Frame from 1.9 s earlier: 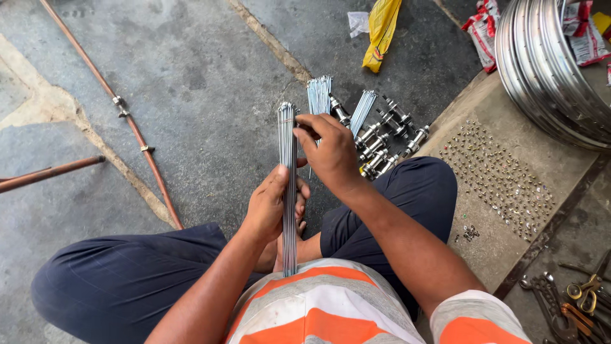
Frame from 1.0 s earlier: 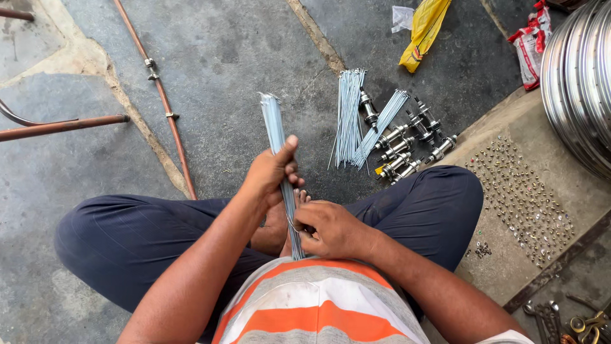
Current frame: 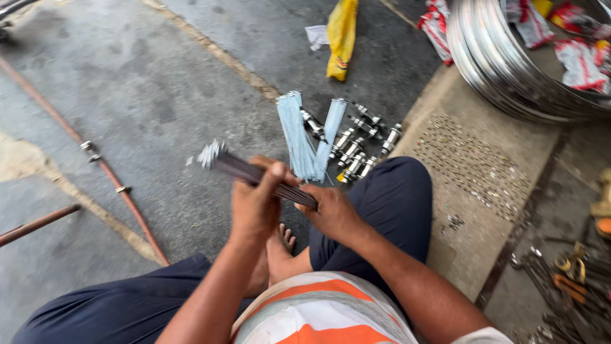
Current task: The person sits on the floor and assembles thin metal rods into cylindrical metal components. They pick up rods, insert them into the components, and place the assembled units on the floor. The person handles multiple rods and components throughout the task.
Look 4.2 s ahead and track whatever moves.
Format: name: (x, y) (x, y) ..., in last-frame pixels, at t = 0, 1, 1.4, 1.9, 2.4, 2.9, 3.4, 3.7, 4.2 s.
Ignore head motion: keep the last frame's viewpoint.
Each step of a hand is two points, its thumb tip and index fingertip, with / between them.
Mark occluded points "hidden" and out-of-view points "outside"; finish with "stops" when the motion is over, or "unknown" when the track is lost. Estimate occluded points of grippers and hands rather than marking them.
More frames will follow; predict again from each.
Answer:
bundle of steel spokes: (258, 177) (242, 176) (480, 198) (473, 251) (469, 244) (474, 239) (439, 187) stops
chrome wheel hub: (312, 124) (312, 124) (312, 124) (312, 124) (312, 124) (312, 124) (312, 124) (314, 137) (317, 101)
left hand: (278, 164)/(275, 168) (236, 160)/(253, 177) (378, 226)/(380, 205) (312, 206)/(308, 205) (332, 221)/(324, 216) (319, 191)/(315, 173) (332, 170)/(327, 151) (310, 150)/(300, 135) (280, 107)/(275, 115)
right hand: (294, 203)/(297, 191) (267, 214)/(269, 195) (429, 234)/(430, 229) (442, 253)/(456, 257) (426, 259)/(451, 247) (432, 262)/(461, 247) (409, 165)/(412, 156) (319, 135)/(325, 128) (316, 105)/(322, 89)

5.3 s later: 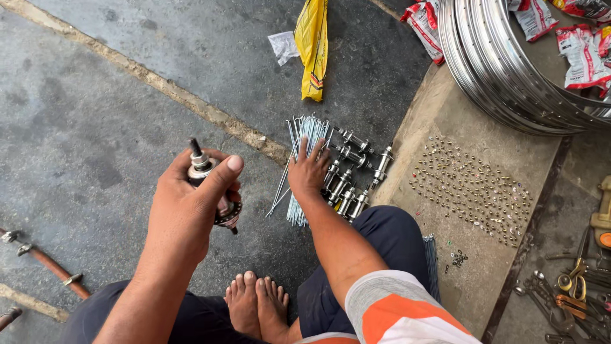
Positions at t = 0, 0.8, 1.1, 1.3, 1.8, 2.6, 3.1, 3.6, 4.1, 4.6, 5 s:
chrome wheel hub: (214, 187) (218, 199) (223, 200) (225, 199) (227, 193) (229, 196) (204, 217) (166, 243) (167, 238) (182, 243) (182, 247)
handful of steel spokes: hidden hidden hidden hidden hidden hidden (317, 151) (255, 167) (279, 173) (349, 280) (335, 297)
left hand: (236, 163)/(227, 163) (250, 176)/(237, 178) (254, 178)/(240, 182) (258, 179)/(240, 185) (259, 174)/(241, 179) (263, 178)/(246, 182) (237, 199)/(221, 203) (186, 242)/(166, 218) (189, 257)/(171, 224) (200, 261)/(192, 236) (200, 265)/(196, 243)
right hand: (290, 159)/(308, 137) (296, 167)/(310, 149) (299, 165)/(314, 150) (288, 175)/(297, 150) (278, 175)/(281, 144) (306, 160)/(313, 154) (311, 151)/(320, 149) (253, 175)/(247, 180) (265, 189)/(256, 182) (288, 292)/(277, 277) (257, 313)/(246, 296)

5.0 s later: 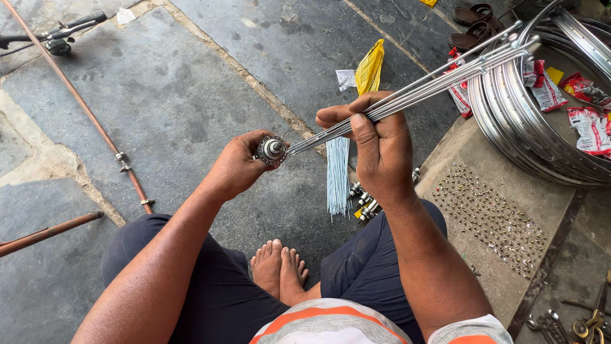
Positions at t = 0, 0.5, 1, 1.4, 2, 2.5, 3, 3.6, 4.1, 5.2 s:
chrome wheel hub: (271, 151) (274, 155) (273, 146) (278, 150) (279, 145) (279, 149) (281, 149) (280, 145) (281, 149) (286, 152)
handful of steel spokes: (406, 98) (304, 85) (366, 96) (375, 79) (301, 143) (387, 79) (362, 72) (316, 120) (388, 64) (299, 96)
left hand: (282, 162)/(282, 149) (283, 169)/(285, 151) (282, 161)/(279, 140) (287, 164)/(283, 145) (286, 163)/(278, 137) (292, 163)/(285, 134) (294, 165)/(288, 136) (294, 165)/(285, 132) (294, 164)/(284, 136) (299, 170)/(287, 140)
right hand: (358, 113)/(353, 107) (306, 122)/(308, 115) (345, 121)/(338, 117) (350, 95)/(340, 89) (313, 148)/(308, 140) (357, 92)/(353, 79) (329, 93)/(327, 79) (324, 136)/(325, 142) (365, 75)/(356, 79) (306, 111)/(308, 109)

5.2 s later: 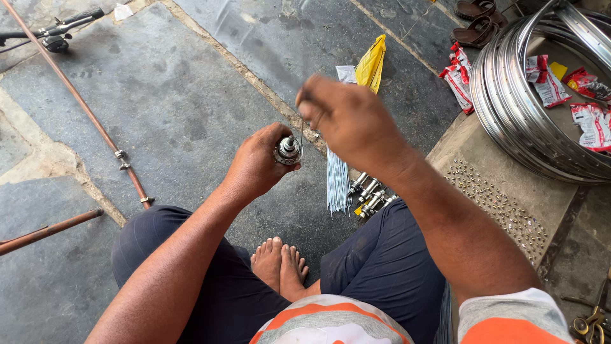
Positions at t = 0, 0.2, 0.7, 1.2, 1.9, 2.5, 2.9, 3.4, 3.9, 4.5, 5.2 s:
chrome wheel hub: (287, 150) (286, 154) (286, 151) (286, 150) (288, 149) (289, 147) (292, 145) (291, 140) (295, 140) (293, 139) (298, 144)
handful of steel spokes: (301, 94) (311, 143) (388, 67) (381, 67) (310, 140) (361, 70) (304, 123) (384, 66) (319, 88) (384, 67) (348, 80)
left hand: (301, 168)/(289, 138) (303, 169)/(282, 140) (304, 169)/(275, 143) (305, 169)/(278, 144) (304, 167)/(278, 144) (304, 165)/(277, 147) (303, 164)/(279, 146) (298, 154)/(280, 145) (300, 155)/(281, 147) (297, 155)/(282, 142) (299, 161)/(287, 146)
right hand: (308, 108)/(310, 107) (313, 142)/(312, 134) (346, 84)/(347, 75) (339, 80)/(344, 76) (309, 149)/(313, 137) (333, 77)/(338, 77) (307, 143)/(315, 131) (358, 62)/(360, 67) (307, 109)/(320, 106) (370, 57)/(364, 63) (328, 69)/(325, 91)

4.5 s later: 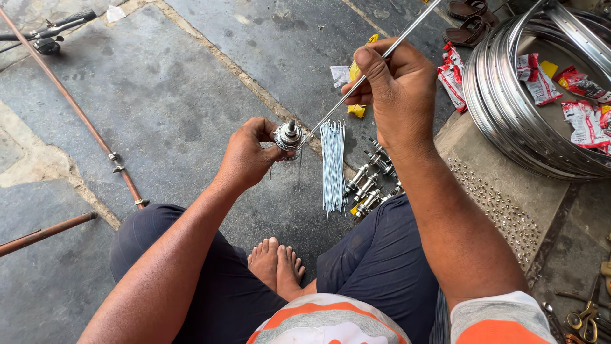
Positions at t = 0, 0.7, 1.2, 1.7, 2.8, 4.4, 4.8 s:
handful of steel spokes: (377, 63) (341, 77) (356, 71) (372, 65) hidden hidden hidden
right hand: (363, 53)/(358, 60) (321, 65)/(319, 88) (322, 133)/(314, 88) (355, 68)/(355, 69) (448, 231)/(456, 231) unknown

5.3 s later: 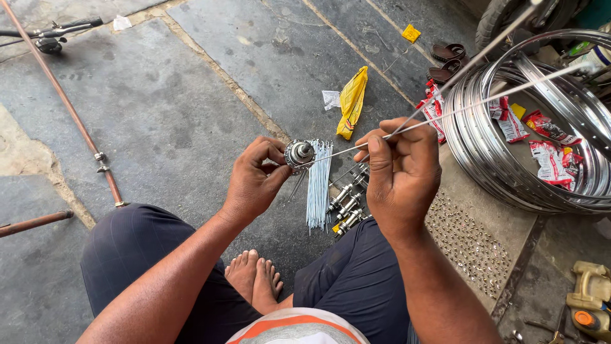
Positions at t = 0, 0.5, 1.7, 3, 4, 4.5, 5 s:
chrome wheel hub: (299, 155) (303, 155) (331, 176) (328, 134) (98, 258) hidden hidden
pair of steel spokes: (430, 119) (365, 91) hidden hidden hidden hidden hidden
left hand: (292, 167)/(280, 166) (294, 168)/(284, 166) (316, 181)/(312, 176) (358, 180)/(338, 135) (70, 301)/(75, 296) unknown
right hand: (373, 137)/(384, 125) (329, 136)/(337, 127) (362, 190)/(368, 169) (376, 116)/(364, 109) (197, 142)/(190, 130) (466, 212)/(460, 207) (439, 233)/(440, 230)

